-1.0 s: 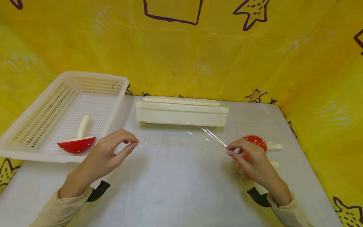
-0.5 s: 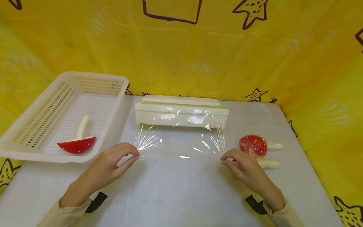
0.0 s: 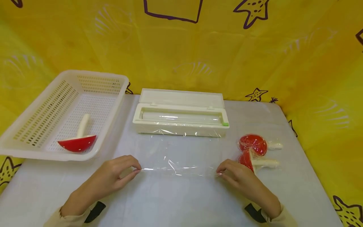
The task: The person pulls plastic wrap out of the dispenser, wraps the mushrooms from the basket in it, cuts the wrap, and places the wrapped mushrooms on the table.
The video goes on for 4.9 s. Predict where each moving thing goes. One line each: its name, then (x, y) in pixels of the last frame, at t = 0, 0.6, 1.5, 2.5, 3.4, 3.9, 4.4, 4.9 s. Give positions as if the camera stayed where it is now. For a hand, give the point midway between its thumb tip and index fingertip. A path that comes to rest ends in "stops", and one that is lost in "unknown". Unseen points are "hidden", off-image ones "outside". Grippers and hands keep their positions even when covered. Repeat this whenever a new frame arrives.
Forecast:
red and white toy mushroom: (79, 139) (79, 139) (79, 139) (81, 140) (83, 138) (85, 138) (85, 137) (85, 129)
sheet of clear plastic wrap: (179, 154) (178, 162) (179, 168) stops
left hand: (136, 175) (135, 190) (137, 191) (88, 140) (84, 143) (82, 146) (79, 137) (75, 132)
right hand: (217, 177) (213, 194) (214, 189) stops

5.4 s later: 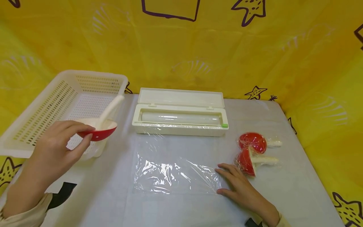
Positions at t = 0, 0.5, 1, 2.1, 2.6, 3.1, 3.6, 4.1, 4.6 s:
red and white toy mushroom: (100, 126) (132, 138) (160, 147) (172, 152) (169, 152) stops
left hand: (87, 135) (120, 150) (147, 158) (166, 160) (155, 153) (145, 162) (139, 180) (136, 186) (136, 177)

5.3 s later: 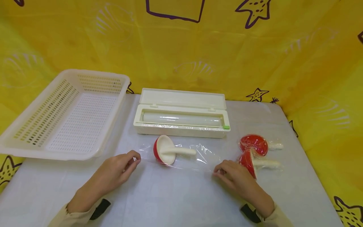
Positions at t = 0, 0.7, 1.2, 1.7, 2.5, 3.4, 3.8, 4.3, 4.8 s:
red and white toy mushroom: (170, 150) (169, 145) (169, 144) (169, 144) (170, 146) (170, 142) (171, 139) stops
sheet of clear plastic wrap: (180, 157) (181, 150) (183, 144) (181, 145) (179, 145) (181, 143) stops
left hand: (135, 164) (140, 144) (147, 131) (151, 130) (156, 133) (156, 133) (160, 135) (166, 140) (167, 141)
right hand: (213, 177) (215, 154) (212, 141) (202, 134) (187, 149) (194, 145) (196, 142) (197, 143) (195, 146)

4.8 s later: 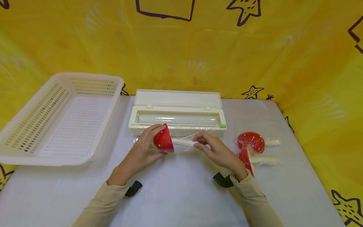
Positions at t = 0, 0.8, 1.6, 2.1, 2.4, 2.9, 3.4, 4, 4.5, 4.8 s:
red and white toy mushroom: (168, 139) (169, 140) (170, 136) (170, 131) (171, 130) (171, 115) (173, 109) (173, 105) (173, 93) (172, 86)
sheet of clear plastic wrap: (180, 141) (180, 141) (181, 138) (182, 132) (183, 131) (183, 117) (184, 110) (184, 107) (184, 95) (183, 88)
left hand: (163, 142) (164, 143) (165, 140) (165, 134) (165, 131) (164, 116) (164, 109) (164, 104) (164, 91) (164, 83)
right hand: (192, 145) (190, 148) (193, 141) (193, 137) (193, 137) (193, 120) (194, 114) (194, 109) (194, 96) (193, 89)

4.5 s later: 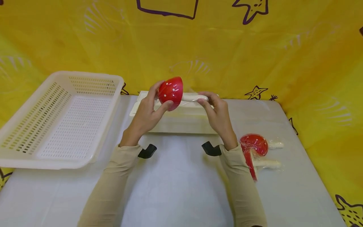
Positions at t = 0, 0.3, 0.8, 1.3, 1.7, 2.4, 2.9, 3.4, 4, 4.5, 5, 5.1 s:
red and white toy mushroom: (175, 94) (174, 87) (174, 82) (174, 76) (173, 73) (172, 82) (175, 110) (177, 132) (180, 164) (182, 174) stops
sheet of clear plastic wrap: (186, 96) (186, 88) (185, 83) (186, 78) (187, 74) (189, 78) (188, 111) (190, 133) (194, 160) (195, 170) stops
white plastic wrap dispenser: (179, 112) (178, 118) (178, 119) (178, 121) (177, 122) (180, 124) (179, 128) (177, 126) (178, 130) stops
left hand: (166, 92) (165, 84) (164, 79) (164, 71) (163, 68) (163, 73) (164, 100) (161, 121) (166, 153) (173, 167) stops
right hand: (196, 97) (196, 90) (195, 85) (196, 80) (198, 76) (203, 79) (204, 107) (203, 130) (202, 162) (200, 179) (198, 181) (197, 181)

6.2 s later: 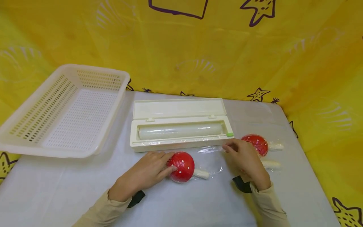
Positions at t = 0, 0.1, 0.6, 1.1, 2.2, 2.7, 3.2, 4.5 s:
left hand: (172, 163) (172, 163) (173, 164) (172, 162) (174, 151) (194, 136) (213, 132) (230, 136)
right hand: (222, 149) (225, 152) (226, 153) (225, 137) (222, 135) stops

